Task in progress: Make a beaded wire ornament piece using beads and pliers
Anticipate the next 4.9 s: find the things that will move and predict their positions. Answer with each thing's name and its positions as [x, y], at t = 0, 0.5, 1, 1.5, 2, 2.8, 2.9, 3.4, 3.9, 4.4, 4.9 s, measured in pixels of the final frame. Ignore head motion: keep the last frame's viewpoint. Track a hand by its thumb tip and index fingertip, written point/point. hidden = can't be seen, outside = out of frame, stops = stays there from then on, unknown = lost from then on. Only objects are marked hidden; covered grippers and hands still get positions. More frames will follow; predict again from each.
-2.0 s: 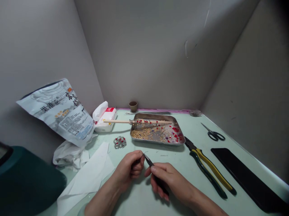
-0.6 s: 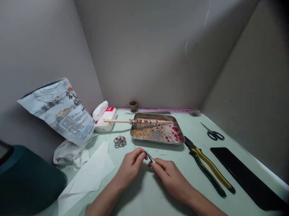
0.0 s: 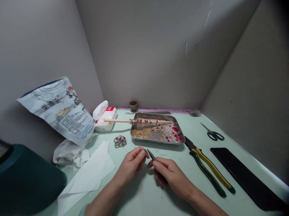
thin beaded wire piece: [145, 152] [147, 154] [146, 153] [145, 152] [146, 153] [146, 156] [146, 156] [147, 160] [147, 161] [147, 159] [148, 156]
left hand: [147, 150]/[148, 158] [148, 152]/[148, 161] [150, 152]/[150, 160] [146, 150]/[147, 158] [148, 151]/[148, 158] [147, 153]/[148, 163] [147, 154]/[148, 163] [147, 158]/[149, 169] [148, 160]/[150, 169] [149, 158]/[151, 164] [147, 157]/[150, 163]
right hand: [152, 161]/[150, 172] [153, 162]/[154, 174] [152, 159]/[152, 170] [154, 162]/[153, 167] [155, 162]/[155, 164] [156, 163]/[153, 161] [157, 162]/[153, 160] [159, 164]/[154, 161] [160, 164]/[155, 161] [159, 163]/[154, 157] [159, 160]/[155, 155]

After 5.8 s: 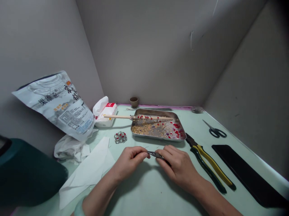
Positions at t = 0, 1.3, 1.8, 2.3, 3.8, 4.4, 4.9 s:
left hand: [148, 153]/[150, 159] [149, 151]/[150, 158] [151, 150]/[151, 154] [151, 150]/[149, 155] [150, 148]/[150, 153] stops
right hand: [159, 158]/[156, 156] [157, 159]/[157, 162] [156, 158]/[154, 163] [156, 158]/[154, 157] [154, 158]/[154, 165] [155, 157]/[155, 164] [156, 158]/[155, 159]

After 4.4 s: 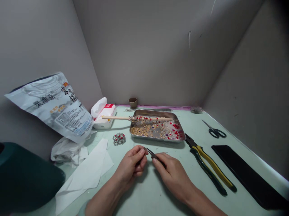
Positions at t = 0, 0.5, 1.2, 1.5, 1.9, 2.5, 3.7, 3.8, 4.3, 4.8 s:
thin beaded wire piece: [145, 150] [145, 150] [145, 151] [145, 152] [146, 152] [144, 151] [145, 159] [145, 159] [147, 157] [146, 153]
left hand: [146, 148]/[147, 154] [146, 149]/[147, 155] [146, 151]/[147, 157] [147, 151]/[146, 158] [147, 152]/[147, 158] [146, 151]/[144, 157] [147, 159]/[149, 167] [147, 159]/[149, 166] [150, 157]/[150, 164] [148, 152]/[148, 154]
right hand: [154, 158]/[154, 166] [155, 160]/[154, 161] [152, 160]/[152, 171] [152, 162]/[151, 172] [155, 163]/[152, 174] [154, 159]/[158, 172] [158, 164]/[154, 164] [158, 163]/[155, 164] [158, 162]/[157, 162] [156, 159]/[156, 164]

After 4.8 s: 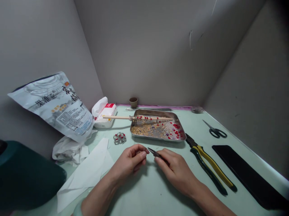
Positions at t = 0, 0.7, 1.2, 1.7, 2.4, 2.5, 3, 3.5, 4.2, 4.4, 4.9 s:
left hand: [148, 151]/[149, 153] [150, 152]/[150, 156] [151, 150]/[149, 155] [147, 148]/[148, 155] [148, 150]/[149, 158] [148, 151]/[149, 158] [148, 152]/[147, 160] [145, 155]/[143, 162] [147, 148]/[150, 156] [148, 148]/[150, 156] [147, 150]/[148, 155]
right hand: [157, 158]/[157, 164] [157, 159]/[157, 161] [154, 160]/[154, 168] [155, 158]/[155, 167] [156, 158]/[154, 160] [157, 159]/[154, 158] [157, 159]/[155, 156] [157, 159]/[154, 152] [155, 158]/[155, 163] stops

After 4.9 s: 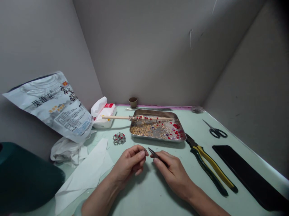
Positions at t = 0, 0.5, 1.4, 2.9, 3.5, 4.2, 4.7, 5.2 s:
small black-handled needle-nose pliers: [156, 155] [154, 157] [153, 158] [171, 177] [167, 175] [170, 179] stops
thin beaded wire piece: [145, 151] [147, 152] [147, 152] [153, 172] [150, 174] [152, 177] [153, 176] [156, 177]
left hand: [147, 151]/[147, 155] [149, 153]/[146, 158] [148, 152]/[148, 160] outside outside outside outside [158, 206]/[159, 194]
right hand: [156, 159]/[153, 164] [155, 161]/[152, 164] [153, 161]/[153, 172] [172, 184]/[165, 178] [169, 184]/[165, 181] [171, 185]/[168, 185] stops

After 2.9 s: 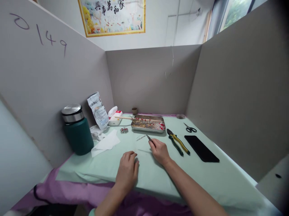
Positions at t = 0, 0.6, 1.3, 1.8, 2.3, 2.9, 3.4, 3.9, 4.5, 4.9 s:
left hand: [136, 161]/[138, 156] [137, 163]/[139, 158] [151, 209]/[159, 212] outside [140, 141]/[142, 140] [148, 136]/[148, 139] [147, 136]/[147, 137] stops

